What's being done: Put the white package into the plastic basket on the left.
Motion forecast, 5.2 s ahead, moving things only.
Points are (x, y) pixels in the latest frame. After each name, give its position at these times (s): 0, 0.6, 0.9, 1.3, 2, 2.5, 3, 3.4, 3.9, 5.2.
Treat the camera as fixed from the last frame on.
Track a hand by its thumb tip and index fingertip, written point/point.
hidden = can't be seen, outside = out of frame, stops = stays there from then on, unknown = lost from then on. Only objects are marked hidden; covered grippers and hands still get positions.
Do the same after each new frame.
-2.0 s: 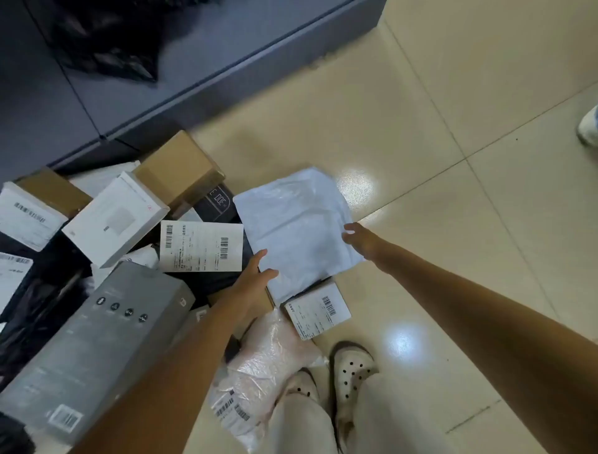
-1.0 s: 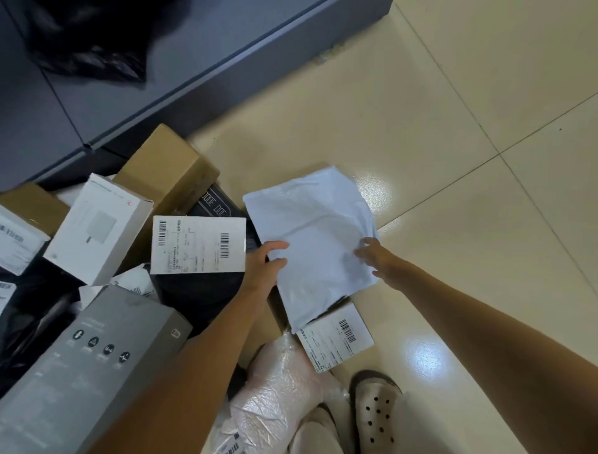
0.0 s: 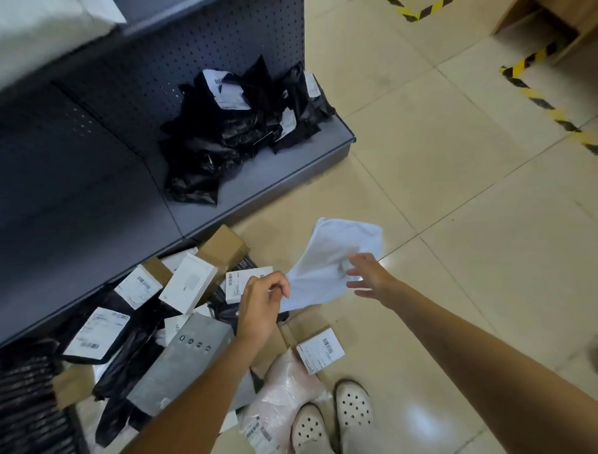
white plastic mailer bag: (332, 262) (322, 304) hidden hidden hidden hidden hidden hidden hidden hidden
left hand: (273, 295)/(287, 296) (175, 367)/(208, 431) unknown
right hand: (351, 256)/(351, 258) (447, 212)/(360, 282) unknown

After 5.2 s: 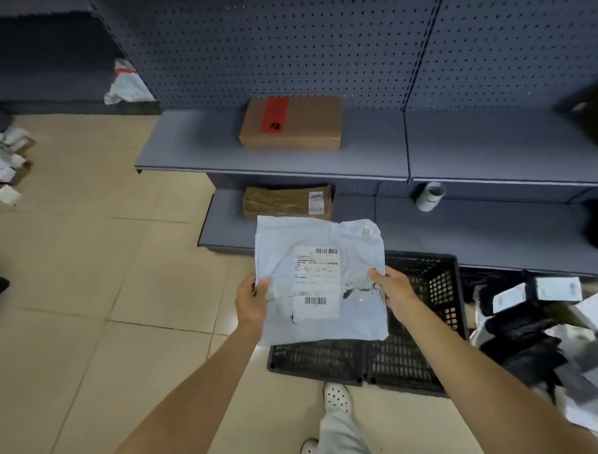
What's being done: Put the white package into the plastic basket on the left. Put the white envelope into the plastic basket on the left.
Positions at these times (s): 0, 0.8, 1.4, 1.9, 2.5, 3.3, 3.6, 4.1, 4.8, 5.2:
white plastic mailer bag: (320, 280) (326, 309) (322, 303) (322, 296) (325, 294) (325, 298) (325, 298) (325, 298) (325, 298) hidden
left hand: (266, 278)/(267, 288) (290, 294)/(289, 287) (295, 296)/(304, 290) (302, 294)/(306, 288) (306, 283)/(308, 275) (323, 255)/(329, 256) (344, 235)/(350, 234) (426, 221)/(438, 221) outside outside
right hand: (369, 271)/(366, 267) (365, 299)/(367, 290) (345, 300)/(342, 294) (340, 293)/(343, 293) (340, 285)/(340, 284) (353, 261)/(345, 265) (362, 245)/(356, 253) (475, 255)/(454, 264) outside outside

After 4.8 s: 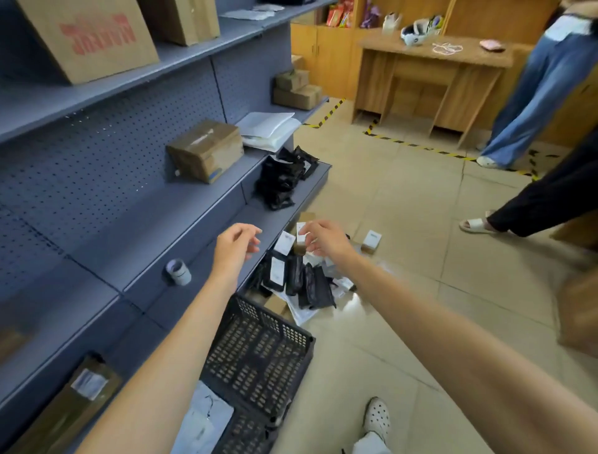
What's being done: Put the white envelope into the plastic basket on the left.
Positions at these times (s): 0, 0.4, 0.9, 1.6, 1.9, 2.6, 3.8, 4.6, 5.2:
small box with white shipping label: (372, 241) (372, 241) (372, 241) (372, 241) (372, 241) (372, 241) (372, 240) (363, 227) (352, 187)
left hand: (252, 232)/(260, 233) (360, 188)/(365, 191) (400, 158)/(405, 159) (367, 122)/(371, 123) (353, 122)/(357, 122) (360, 140)/(365, 140) (366, 231)/(365, 235) (359, 219)/(355, 219) (346, 173)/(345, 167)
right hand: (310, 228)/(302, 237) (407, 181)/(399, 190) (442, 151)/(437, 155) (400, 109)/(395, 113) (378, 104)/(377, 106) (375, 132)/(374, 136) (381, 228)/(376, 227) (373, 217)/(368, 214) (366, 175)/(363, 177)

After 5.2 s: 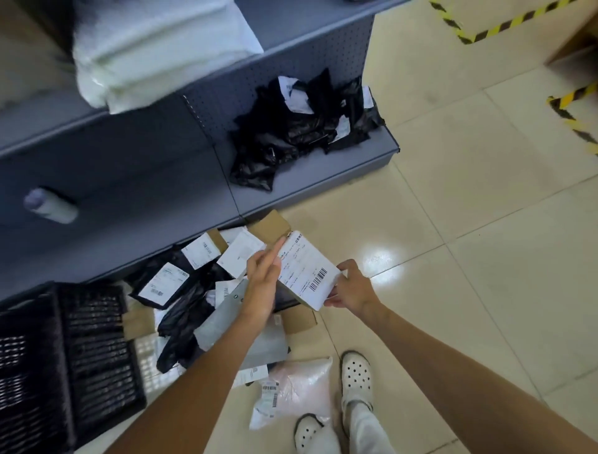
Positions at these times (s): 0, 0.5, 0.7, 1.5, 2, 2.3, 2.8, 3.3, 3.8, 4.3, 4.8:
small box with white shipping label: (305, 271) (115, 299) outside hidden hidden hidden hidden outside outside outside outside
left hand: (276, 256)/(285, 238) (26, 288)/(37, 272) outside unknown
right hand: (340, 279)/(336, 273) (214, 245)/(211, 265) (98, 281)/(90, 314) unknown

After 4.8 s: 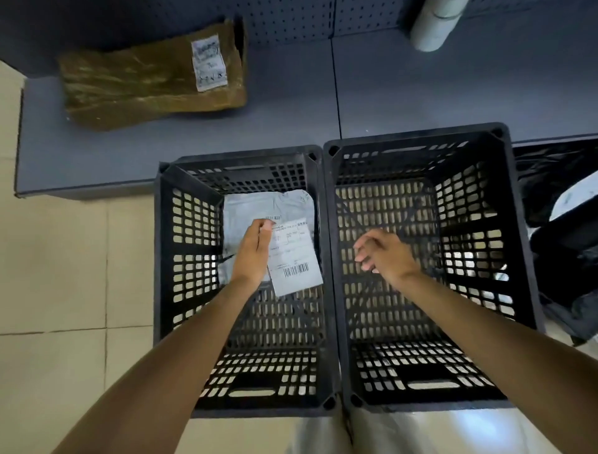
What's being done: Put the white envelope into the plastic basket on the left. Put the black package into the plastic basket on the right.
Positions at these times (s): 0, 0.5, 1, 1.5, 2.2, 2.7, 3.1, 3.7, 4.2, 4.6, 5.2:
small box with white shipping label: (292, 256) (300, 219) (298, 219) (297, 221) (297, 221) (297, 221) (297, 221) hidden hidden hidden hidden
left hand: (269, 223)/(276, 229) (285, 191)/(287, 201) (280, 210)/(287, 191) (278, 193)/(288, 189) (241, 95)/(275, 100) unknown
right hand: (370, 239)/(358, 249) (356, 222)/(348, 227) (355, 214)/(349, 221) (350, 197)/(339, 207) (420, 122)/(391, 161) unknown

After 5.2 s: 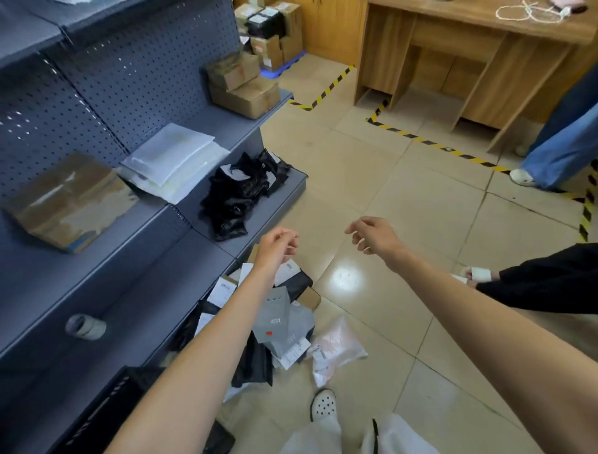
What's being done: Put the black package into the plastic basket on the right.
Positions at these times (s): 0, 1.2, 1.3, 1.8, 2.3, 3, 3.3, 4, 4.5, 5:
black plastic-wrapped package: (297, 285) (297, 285) (297, 285) (297, 285) (297, 285) (293, 286) (293, 286) (287, 271) (272, 251) (237, 230)
left hand: (291, 237)/(298, 238) (279, 175)/(282, 174) (280, 183)/(281, 182) (308, 246)/(307, 244) (301, 271)/(290, 274) (283, 289)/(273, 284) (278, 289)/(267, 286) (270, 278)/(262, 276) (246, 262)/(235, 265) (191, 249)/(201, 260)
right hand: (356, 227)/(347, 233) (306, 152)/(305, 159) (306, 159)/(305, 165) (306, 215)/(306, 219) (312, 262)/(311, 263) (302, 279)/(302, 273) (301, 277)/(301, 271) (298, 260)/(297, 254) (281, 222)/(283, 229) (254, 189)/(255, 200)

